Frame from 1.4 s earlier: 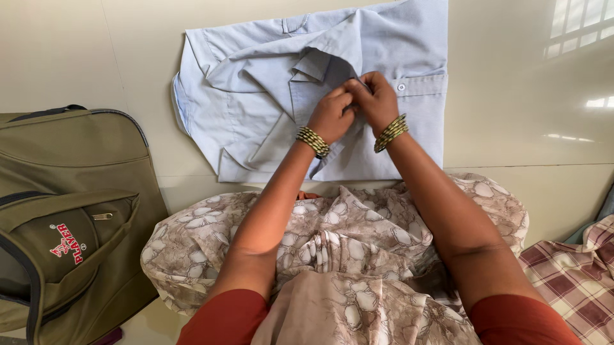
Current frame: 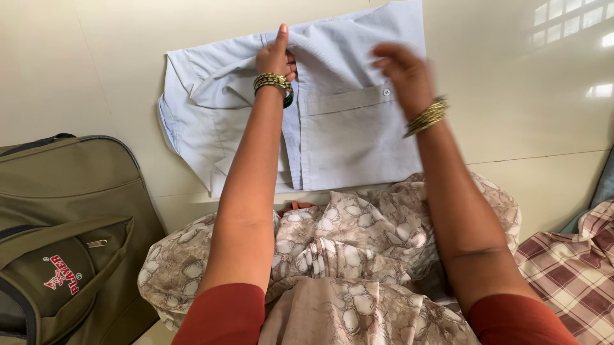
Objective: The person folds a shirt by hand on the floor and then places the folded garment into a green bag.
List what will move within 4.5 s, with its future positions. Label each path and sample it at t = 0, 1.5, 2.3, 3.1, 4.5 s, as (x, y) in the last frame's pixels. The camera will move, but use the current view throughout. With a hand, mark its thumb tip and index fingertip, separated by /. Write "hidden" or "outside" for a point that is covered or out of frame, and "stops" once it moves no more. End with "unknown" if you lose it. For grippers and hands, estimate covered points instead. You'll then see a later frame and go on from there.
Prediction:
light blue button-up shirt: (299, 103) (306, 98) (310, 95) (309, 99) (307, 92)
left hand: (286, 26)/(291, 47) (310, 83)/(282, 45) (296, 86)/(293, 68) (342, 70)/(335, 42) (362, 105)/(358, 70)
right hand: (382, 62)/(376, 51) (328, 104)/(321, 86) (323, 102)/(313, 74) outside (383, 88)/(387, 58)

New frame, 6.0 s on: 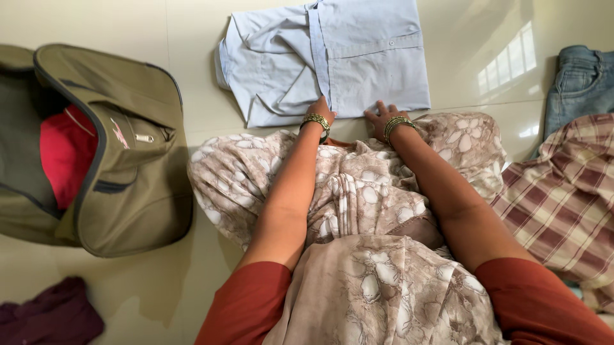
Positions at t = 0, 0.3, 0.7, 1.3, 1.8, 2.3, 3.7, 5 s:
light blue button-up shirt: (324, 63) (328, 66) (322, 62) (326, 54) (324, 53) (323, 48) (326, 50) (330, 48)
left hand: (336, 113)/(323, 102) (335, 111)/(330, 93) (338, 119)/(340, 119) (352, 90)/(348, 86) (352, 79)/(350, 54) (356, 68)/(351, 41) (377, 85)/(367, 60) (370, 54)/(364, 28)
right hand: (372, 134)/(365, 112) (364, 144)/(359, 129) (390, 94)/(390, 82) (412, 58)/(410, 60) (403, 45)/(405, 33) (380, 49)/(393, 28) (373, 82)/(381, 59) (376, 54)/(376, 42)

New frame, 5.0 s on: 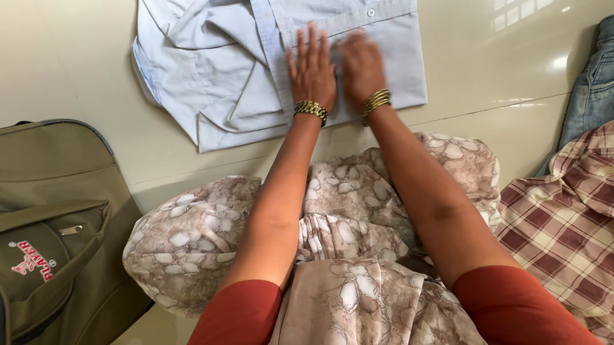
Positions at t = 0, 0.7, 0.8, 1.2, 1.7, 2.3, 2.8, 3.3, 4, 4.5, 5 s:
light blue button-up shirt: (282, 59) (278, 58) (280, 61) (273, 59) (291, 65) (319, 76) (318, 77) (322, 78) stops
left hand: (334, 64)/(321, 32) (299, 79)/(279, 54) (300, 84)/(277, 60) (304, 108)/(291, 81) (298, 138)/(287, 108) (304, 129)/(303, 120) (299, 111)/(297, 102) (307, 113)/(299, 106) stops
right hand: (342, 60)/(340, 44) (386, 55)/(409, 33) (396, 62)/(419, 43) (377, 90)/(389, 63) (375, 101)/(369, 86) (386, 109)/(388, 94) (331, 98)/(331, 87) (315, 6)/(321, 1) outside (318, 17)/(312, 8) (325, 10)/outside

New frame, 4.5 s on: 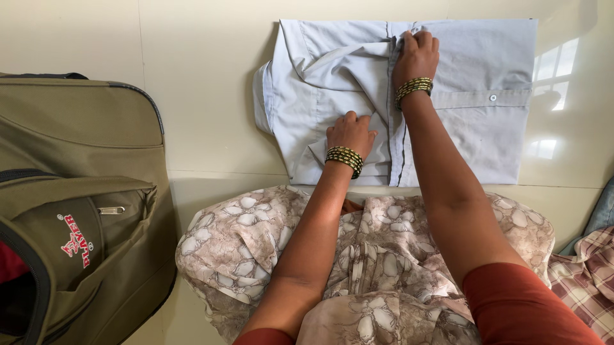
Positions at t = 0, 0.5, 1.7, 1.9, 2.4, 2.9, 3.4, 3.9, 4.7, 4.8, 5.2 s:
light blue button-up shirt: (397, 102) (397, 103) (398, 102) (398, 104) (410, 100) (405, 98) (405, 122) (401, 132) (394, 129) stops
left hand: (376, 133)/(367, 122) (376, 133)/(367, 123) (372, 130)/(366, 120) (369, 95)/(361, 80) (329, 55)/(325, 24) (329, 80)/(329, 54) (325, 155)/(319, 145) (310, 157)/(303, 152) (415, 169)/(414, 150) (433, 174)/(436, 157) (416, 166)/(415, 135)
right hand: (408, 45)/(406, 35) (413, 40)/(415, 24) (409, 29)/(410, 20) (422, 24)/(418, 17) (323, 50)/(337, 19) (338, 87)/(340, 60) (356, 146)/(353, 133) (403, 166)/(405, 153) (482, 152)/(482, 142) (479, 155)/(478, 142) (456, 153)/(477, 137)

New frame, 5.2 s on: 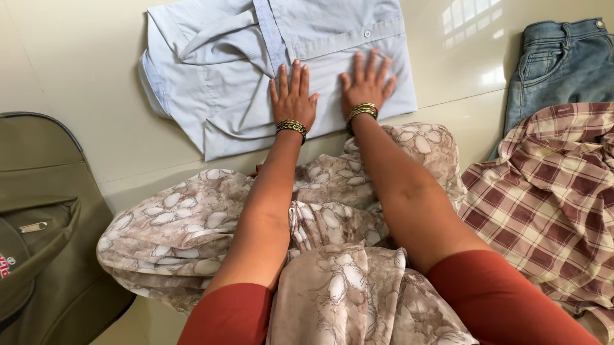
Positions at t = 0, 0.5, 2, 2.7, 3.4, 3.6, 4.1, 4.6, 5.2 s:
light blue button-up shirt: (282, 69) (280, 65) (271, 56) (276, 53) (274, 60) (273, 57) (304, 71) (265, 81) (238, 91)
left hand: (316, 96)/(304, 66) (323, 81)/(326, 53) (320, 80)/(308, 43) (324, 78)/(312, 40) (282, 86)/(262, 51) (218, 102)/(187, 76) (228, 120)/(205, 115) (231, 123)/(230, 119) (202, 114)/(187, 93)
right hand: (344, 71)/(360, 51) (349, 68)/(367, 47) (362, 32)/(377, 10) (395, 10)/(402, 8) (379, 23)/(399, 17) (370, 33)/(383, 27) (381, 15)/(392, 12) (220, 93)/(223, 86) (220, 172)/(213, 147)

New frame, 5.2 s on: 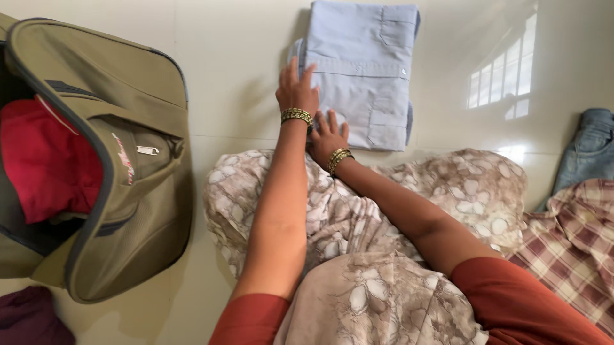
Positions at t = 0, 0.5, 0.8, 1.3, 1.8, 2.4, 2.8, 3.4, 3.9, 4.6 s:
light blue button-up shirt: (359, 77) (355, 69) (362, 78) (359, 84) (369, 79) (369, 85) (368, 73) (371, 58) stops
left hand: (316, 89)/(312, 67) (352, 138)/(343, 129) (345, 140)/(342, 124) (296, 106)/(287, 98) (318, 111)/(316, 102) (316, 112)/(303, 99) (356, 90)/(354, 72) (357, 34)/(342, 8) (364, 23)/outside (362, 26)/outside
right hand: (312, 147)/(312, 123) (379, 121)/(371, 116) (370, 141)/(364, 126) (414, 114)/(424, 102) (411, 121)/(419, 118) (430, 107)/(441, 90) (377, 91)/(378, 73) (396, 32)/(415, 14) (374, 20)/outside (383, 23)/outside

